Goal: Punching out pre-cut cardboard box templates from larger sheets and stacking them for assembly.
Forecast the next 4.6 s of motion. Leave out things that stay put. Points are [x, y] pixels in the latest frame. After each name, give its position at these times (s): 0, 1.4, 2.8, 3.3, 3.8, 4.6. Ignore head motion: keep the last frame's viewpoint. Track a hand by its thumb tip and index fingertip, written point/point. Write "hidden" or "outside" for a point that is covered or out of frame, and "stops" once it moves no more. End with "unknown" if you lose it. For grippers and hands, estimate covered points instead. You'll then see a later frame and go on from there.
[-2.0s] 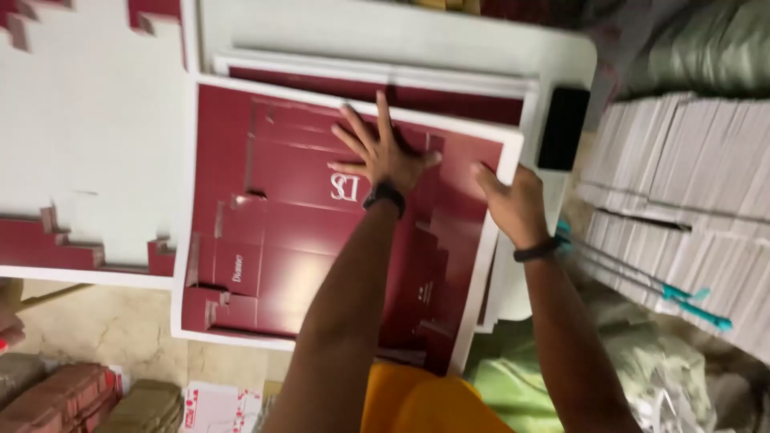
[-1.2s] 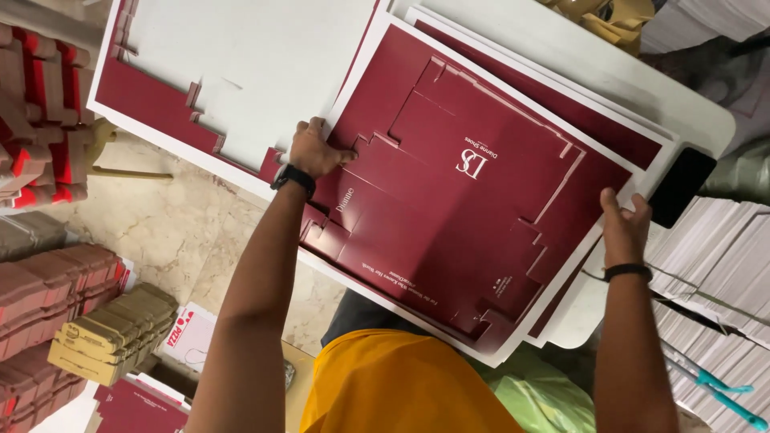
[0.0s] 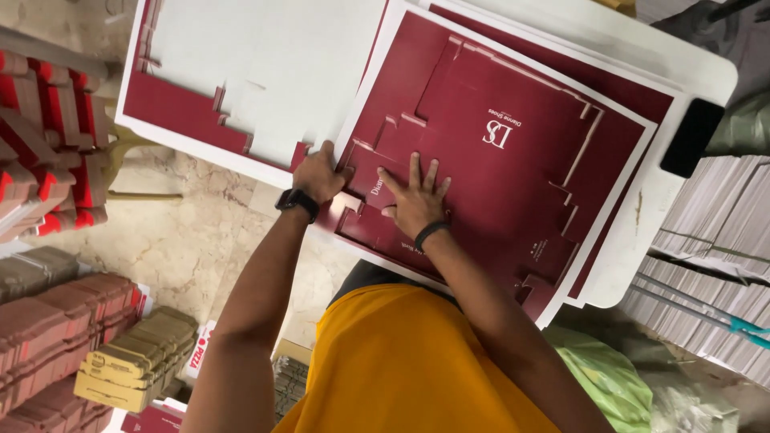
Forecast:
maroon die-cut box blanks bundle: [475, 168] [443, 171] [471, 168] [487, 162] stops
white-edged maroon offcut frames bundle: [481, 166] [465, 161] [493, 169] [586, 111] [498, 179] [361, 165]
left hand: [351, 171]/[334, 159] [357, 129]/[349, 150] [353, 117]/[356, 137] outside [369, 149]/[353, 144] [209, 315]/[222, 296]
right hand: [385, 211]/[379, 170] [565, 258]/[581, 264] [621, 234]/[611, 246] outside [609, 245]/[608, 254] [612, 139]/[615, 143]

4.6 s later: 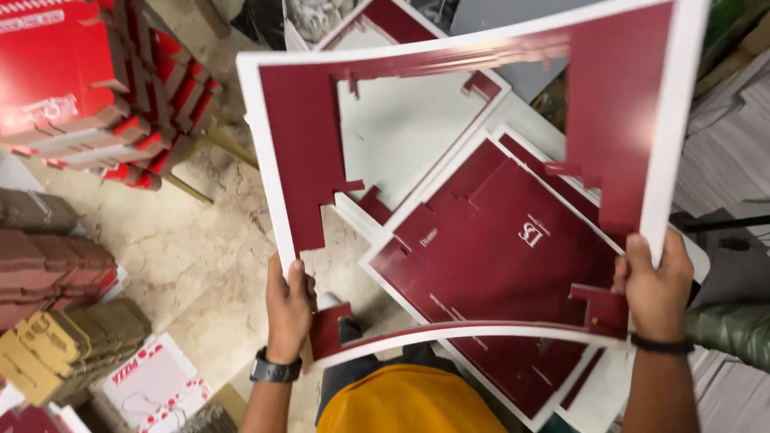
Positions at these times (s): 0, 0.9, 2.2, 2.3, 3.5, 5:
white-edged maroon offcut frames bundle: [463, 192] [390, 58] [383, 72] [382, 70] [374, 68] [371, 47]
left hand: [296, 261]/[303, 256] [301, 143]/[297, 147] [321, 178]/[314, 179] [324, 180]/[315, 180] [333, 122]/[312, 110] [316, 112]/[293, 105]
right hand: [635, 237]/[637, 241] [486, 8]/[485, 16] [454, 42]/[460, 42] [454, 42]/[458, 43] [415, 50]/[396, 33] [395, 23]/outside

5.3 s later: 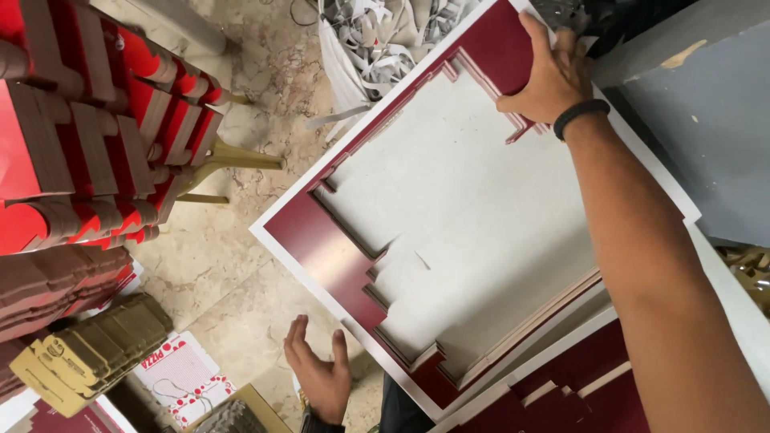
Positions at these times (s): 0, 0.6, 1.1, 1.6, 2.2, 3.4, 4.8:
maroon die-cut box blanks bundle: [571, 397] [571, 397] [571, 397] [571, 397] [571, 397] [571, 397] [599, 413]
white-edged maroon offcut frames bundle: [475, 204] [454, 209] [465, 213] [465, 215] [457, 221] [441, 213] [441, 213]
left hand: [338, 332]/[304, 318] [398, 386]/[393, 357] [442, 390]/[425, 367] [384, 379]/[413, 348] [445, 381]/[432, 342] [485, 427]/[478, 401] outside
right hand: [503, 106]/[525, 17] [654, 205]/[675, 175] [688, 371]/[707, 352] outside outside outside outside

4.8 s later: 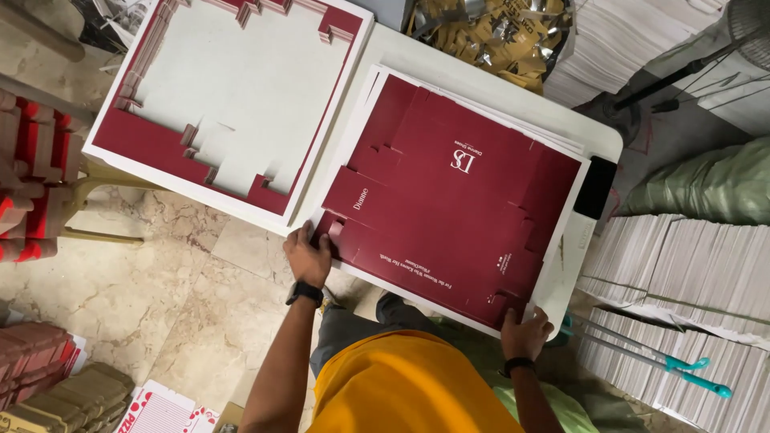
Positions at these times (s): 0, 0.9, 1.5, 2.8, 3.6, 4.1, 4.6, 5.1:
maroon die-cut box blanks bundle: [443, 198] [439, 197] [436, 198] [443, 211] [433, 246] [110, 283] [125, 386] outside
left hand: [323, 236]/[307, 221] [321, 241]/[306, 228] [336, 236]/[327, 226] [365, 220]/[339, 235] [310, 289]/[315, 288] outside outside outside
right hand: [511, 311]/[537, 309] [511, 303]/[537, 302] [485, 295]/[523, 292] [509, 313]/[514, 274] [534, 349]/[533, 312] unknown

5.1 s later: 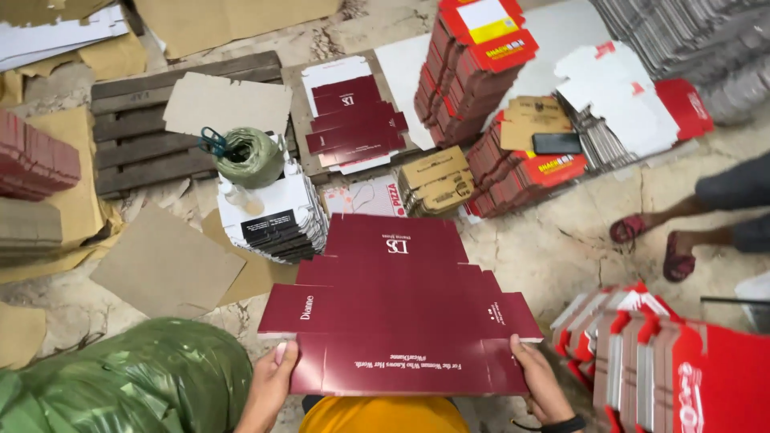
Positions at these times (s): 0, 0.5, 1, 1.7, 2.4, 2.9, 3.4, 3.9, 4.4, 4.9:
maroon die-cut box blanks bundle: [399, 307] [395, 184] [373, 89] [358, 117] [354, 117] [357, 121] [356, 120] stops
left hand: [295, 340]/[298, 360] [312, 194]/[306, 210] [311, 104]/[316, 112] [322, 144]/[322, 152] [326, 145]/[326, 151] [327, 146]/[326, 153] [321, 151]/[316, 158] [319, 155]/[313, 135] [320, 148]/[312, 132] [317, 155]/[311, 133]
right hand: [510, 336]/[499, 336] [492, 189]/[486, 196] [443, 81]/[442, 90] [408, 131]/[409, 135] [400, 130]/[402, 133] [398, 133]/[401, 136] [408, 132]/[414, 132] [408, 127]/[395, 107] stops

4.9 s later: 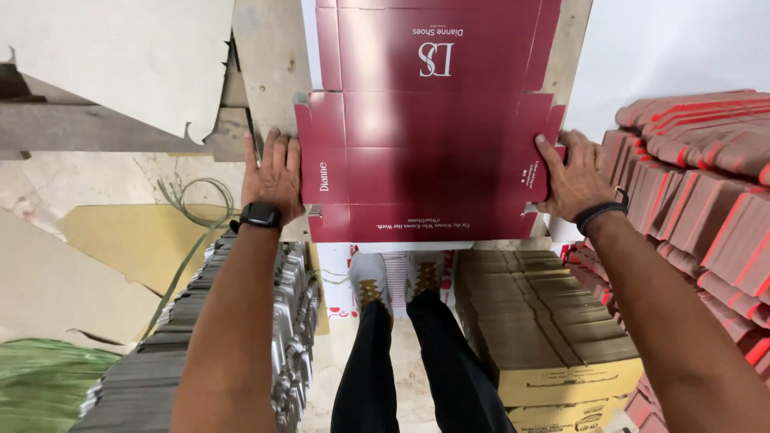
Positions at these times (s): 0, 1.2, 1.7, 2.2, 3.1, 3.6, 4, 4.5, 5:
maroon die-cut box blanks bundle: [431, 120] [445, 107] stops
left hand: [302, 213]/[293, 139] outside outside outside outside outside outside outside outside
right hand: [539, 211]/[540, 137] outside outside unknown

